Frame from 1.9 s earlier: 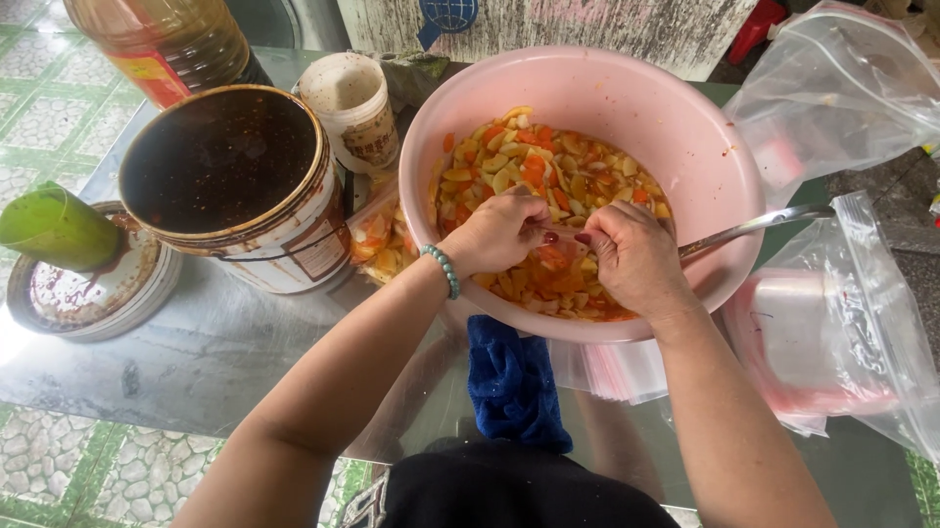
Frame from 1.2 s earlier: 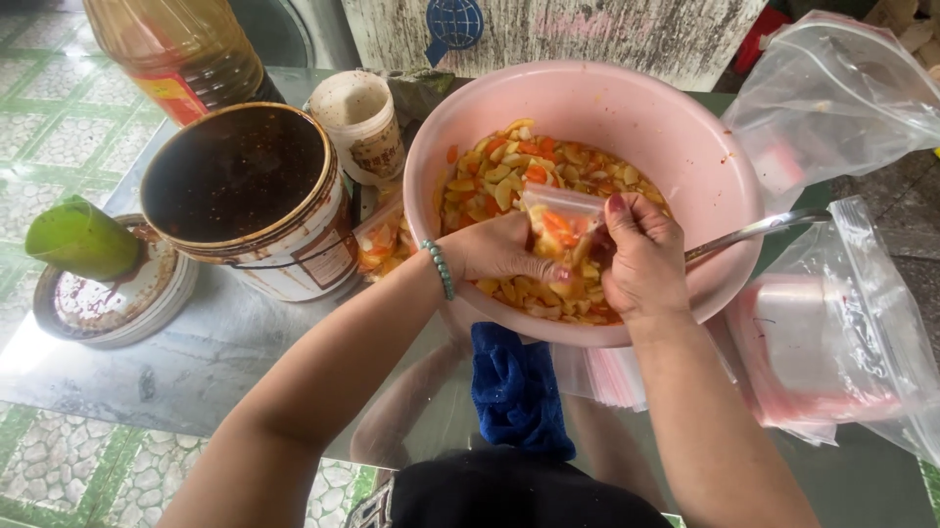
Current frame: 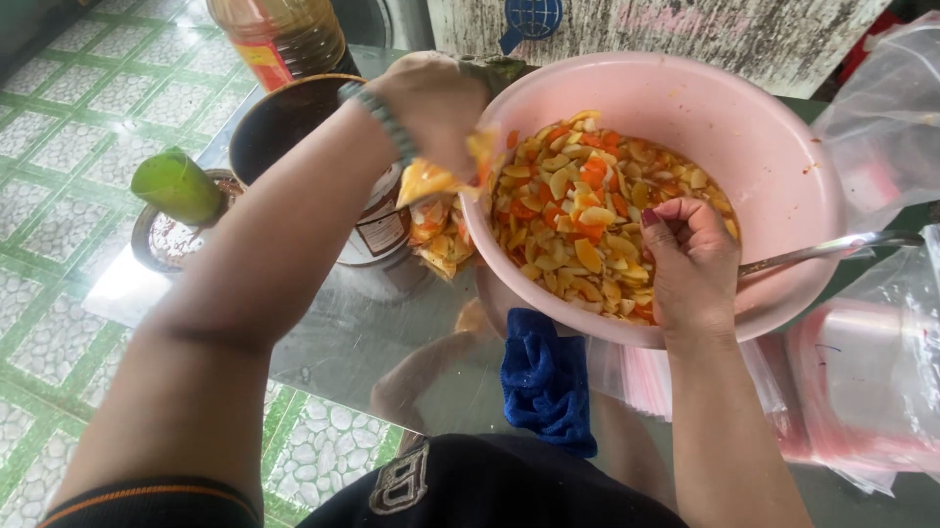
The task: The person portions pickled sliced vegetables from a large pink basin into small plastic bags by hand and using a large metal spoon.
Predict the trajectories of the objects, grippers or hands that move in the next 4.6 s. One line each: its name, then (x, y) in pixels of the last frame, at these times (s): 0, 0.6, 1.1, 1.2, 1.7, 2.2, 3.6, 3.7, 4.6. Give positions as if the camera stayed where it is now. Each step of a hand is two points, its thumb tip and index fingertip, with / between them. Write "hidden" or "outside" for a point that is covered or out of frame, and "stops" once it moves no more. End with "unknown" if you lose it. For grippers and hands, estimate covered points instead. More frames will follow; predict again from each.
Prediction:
small zip bag of pickled vegetables: (441, 176) (443, 235) (412, 214) stops
small zip bag of pickled vegetables: hidden hidden (678, 322) (184, 17) hidden hidden (746, 302) (714, 246) (587, 148)
blue cloth: (546, 381) (546, 381) (549, 377) (541, 370) (513, 383) stops
left hand: (460, 188)/(445, 151) (458, 207)/(445, 192) (525, 381)/(534, 378) (532, 366)/(532, 364) (554, 224)/(553, 225) (548, 188)/(535, 174) (676, 211)/(670, 232) (673, 201)/(671, 234) (579, 148)/(586, 152)
right hand: (643, 216)/(653, 214) (639, 264)/(645, 263) (770, 316)/(782, 311) (734, 350)/(737, 337) (704, 378)/(706, 374) (709, 382)/(713, 370) (808, 320)/(812, 303) (768, 254)/(770, 243) (588, 170)/(593, 140)

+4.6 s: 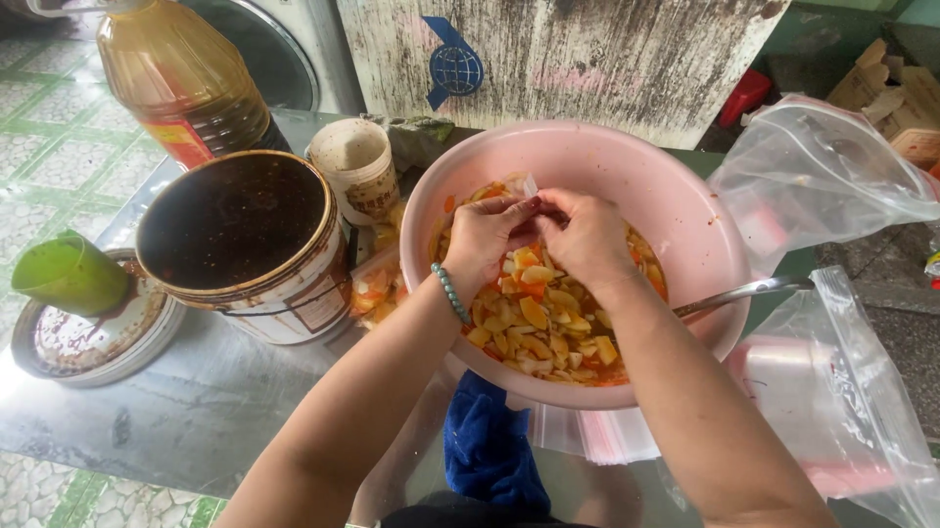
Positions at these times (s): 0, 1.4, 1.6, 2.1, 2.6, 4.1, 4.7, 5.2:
small zip bag of pickled vegetables: (529, 194) (531, 239) (537, 237) (529, 214) (542, 206) (538, 338) (478, 225) (483, 252)
large metal spoon: (712, 302) (712, 302) (712, 302) (712, 302) (712, 302) (639, 267) (575, 173) (574, 185)
left hand: (528, 201)/(533, 203) (530, 224)/(530, 240) (528, 219)/(533, 238) (530, 229)/(515, 244) (542, 244)/(545, 237) (535, 340)/(524, 318) (460, 240)/(445, 233) (460, 259)/(455, 246)
right hand: (539, 221)/(540, 194) (529, 234)/(524, 225) (531, 238)/(522, 221) (557, 221)/(547, 211) (544, 207)/(551, 204) (677, 254)/(691, 232) (602, 167)/(596, 162) (608, 164)/(603, 178)

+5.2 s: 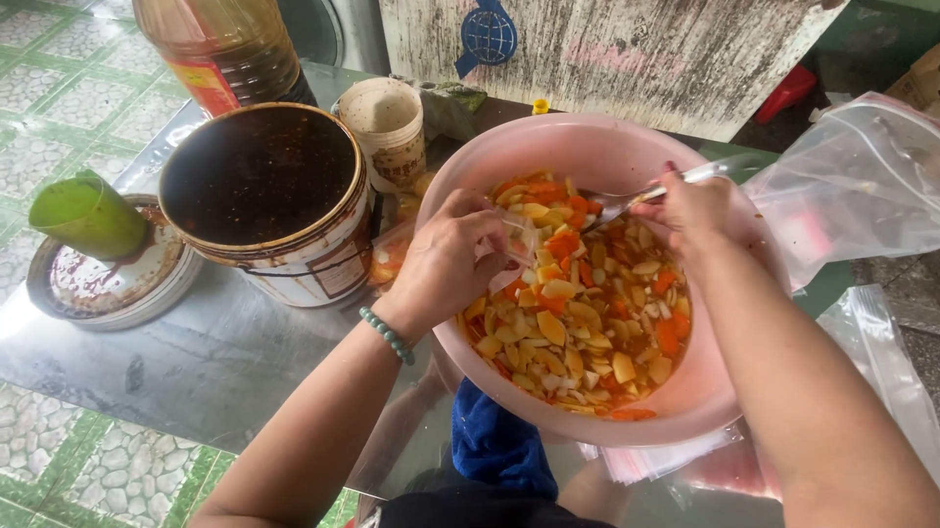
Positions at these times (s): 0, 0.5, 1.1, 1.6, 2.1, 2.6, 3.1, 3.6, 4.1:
small zip bag of pickled vegetables: (513, 246) (525, 250) (517, 248) (516, 246) (523, 258) (541, 270) (551, 269) (541, 280) (555, 283)
large metal spoon: (643, 198) (700, 166) (666, 197) (676, 237) (693, 224) (706, 172) (721, 209) (675, 263) (731, 221)
left hand: (501, 262)/(497, 248) (529, 242)/(527, 221) (510, 248)/(503, 240) (510, 246)/(499, 237) (522, 260)/(520, 249) (551, 250)/(541, 239) (537, 285)/(538, 274) (532, 282)/(528, 271) (551, 278)/(548, 268)
right hand: (664, 169)/(656, 183) (785, 114)/(766, 133) (695, 171)/(688, 194) (673, 222)/(670, 244) (741, 196)/(731, 210) (800, 136)/(762, 170) (725, 172)/(720, 201) (684, 239)/(679, 258) (857, 199)/(820, 212)

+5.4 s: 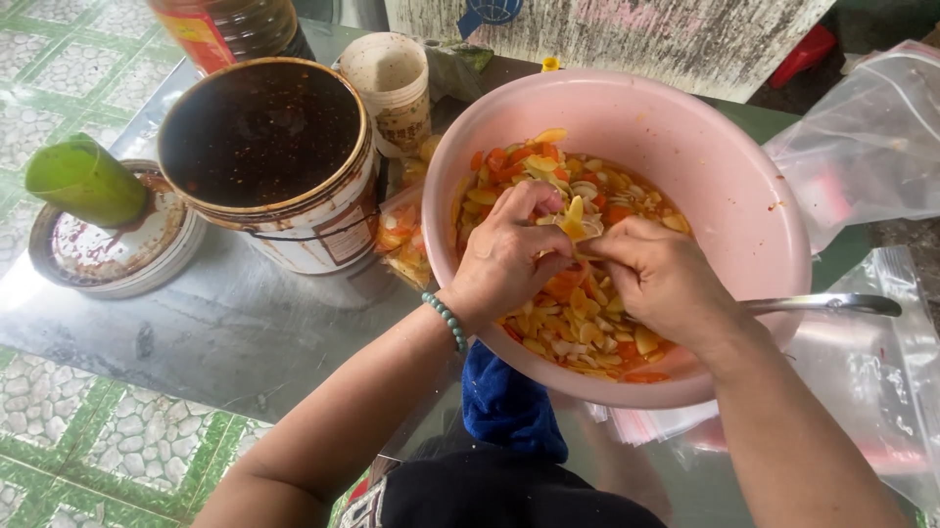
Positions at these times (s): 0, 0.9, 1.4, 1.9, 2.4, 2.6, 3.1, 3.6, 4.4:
small zip bag of pickled vegetables: (573, 249) (572, 256) (564, 283) (561, 288) (566, 288) (568, 289) (564, 298) stops
left hand: (562, 262)/(564, 256) (564, 260)/(561, 249) (562, 263)/(557, 248) (556, 267)/(556, 261) (560, 269)/(564, 259) (562, 271)/(564, 261) (556, 275)/(558, 267) (566, 299)/(570, 281) (562, 282)/(563, 264)
right hand: (604, 265)/(581, 247) (616, 288)/(581, 260) (602, 285)/(588, 274) (595, 296)/(574, 269) (603, 303)/(583, 264) (604, 286)/(588, 261) (600, 303)/(582, 284) (591, 299)/(588, 280) (612, 289)/(623, 267)

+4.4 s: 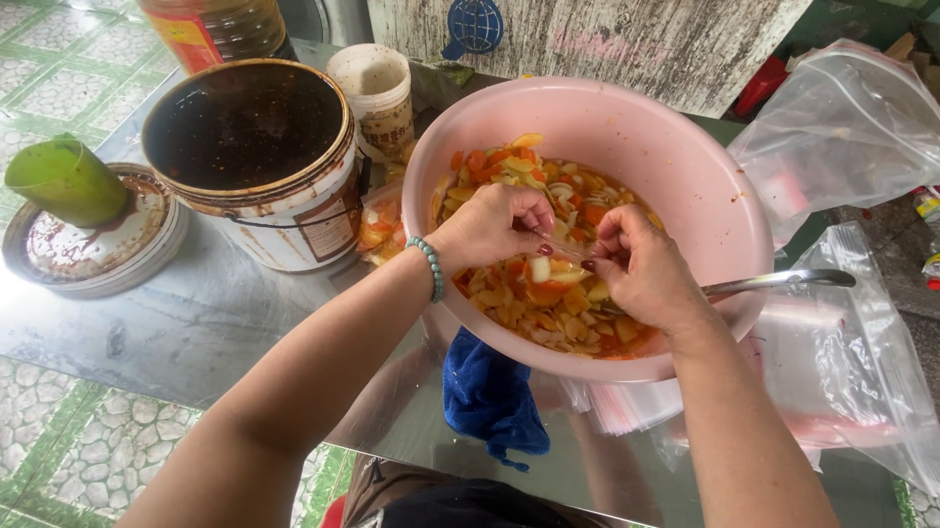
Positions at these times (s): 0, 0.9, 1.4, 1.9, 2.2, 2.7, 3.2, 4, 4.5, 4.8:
left hand: (544, 251)/(544, 234) (545, 248)/(544, 242) (543, 240)/(545, 236) (546, 245)/(547, 240) (547, 250)/(553, 245) (543, 243)/(549, 237) (533, 243)/(549, 239) (534, 238)/(550, 234) (542, 242)/(549, 234) (533, 232)/(537, 235)
right hand: (592, 261)/(601, 238) (577, 258)/(576, 228) (579, 256)/(580, 221) (583, 260)/(587, 226) (575, 261)/(579, 238) (580, 257)/(580, 214) (568, 248)/(564, 212) (571, 246)/(563, 214) (569, 238)/(574, 213) (573, 247)/(577, 215)

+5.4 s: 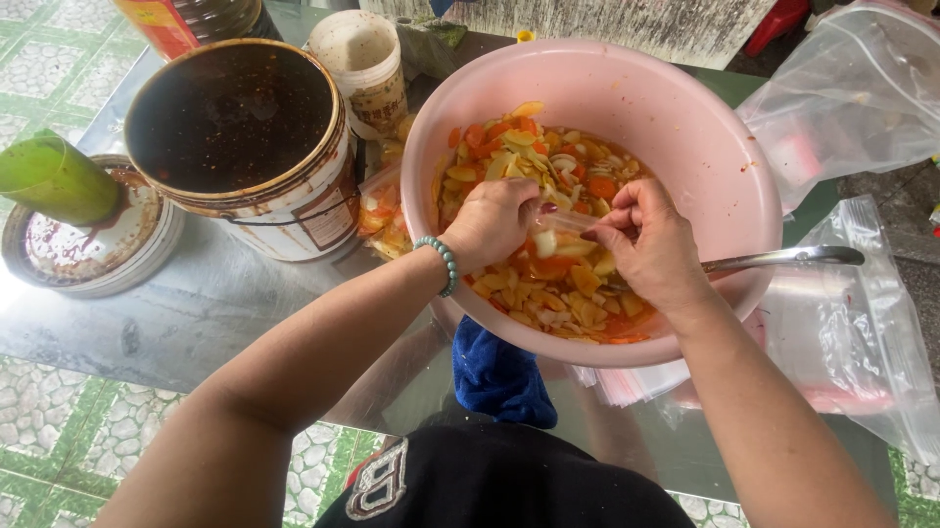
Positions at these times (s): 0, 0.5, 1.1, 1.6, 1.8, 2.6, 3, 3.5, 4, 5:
small zip bag of pickled vegetables: (560, 242) (575, 229) (627, 195) (571, 153) (540, 148) (379, 290) (420, 237) stops
small empty clear zip bag: hidden hidden hidden hidden hidden hidden hidden hidden (656, 245) (578, 253)
blue cloth: (499, 375) (499, 375) (499, 375) (499, 375) (499, 375) (499, 375) (499, 375) (484, 358) (524, 364) (524, 364)
left hand: (535, 202)/(536, 205) (542, 184)/(524, 193) (589, 229)/(597, 182) (525, 159)/(551, 124) (489, 130)/(519, 100) (377, 297)/(356, 289) (463, 345)/(448, 328) (455, 382)/(471, 325) (644, 286)/(652, 272) (587, 273)/(592, 265)
right hand: (599, 225)/(617, 205) (611, 209)/(634, 186) (660, 207)/(676, 200) (677, 234)/(698, 208) (678, 241)/(697, 213) (663, 230)/(666, 219) (701, 292)/(706, 297) (704, 342)/(702, 334) (674, 280)/(673, 248) (598, 294)/(595, 259)

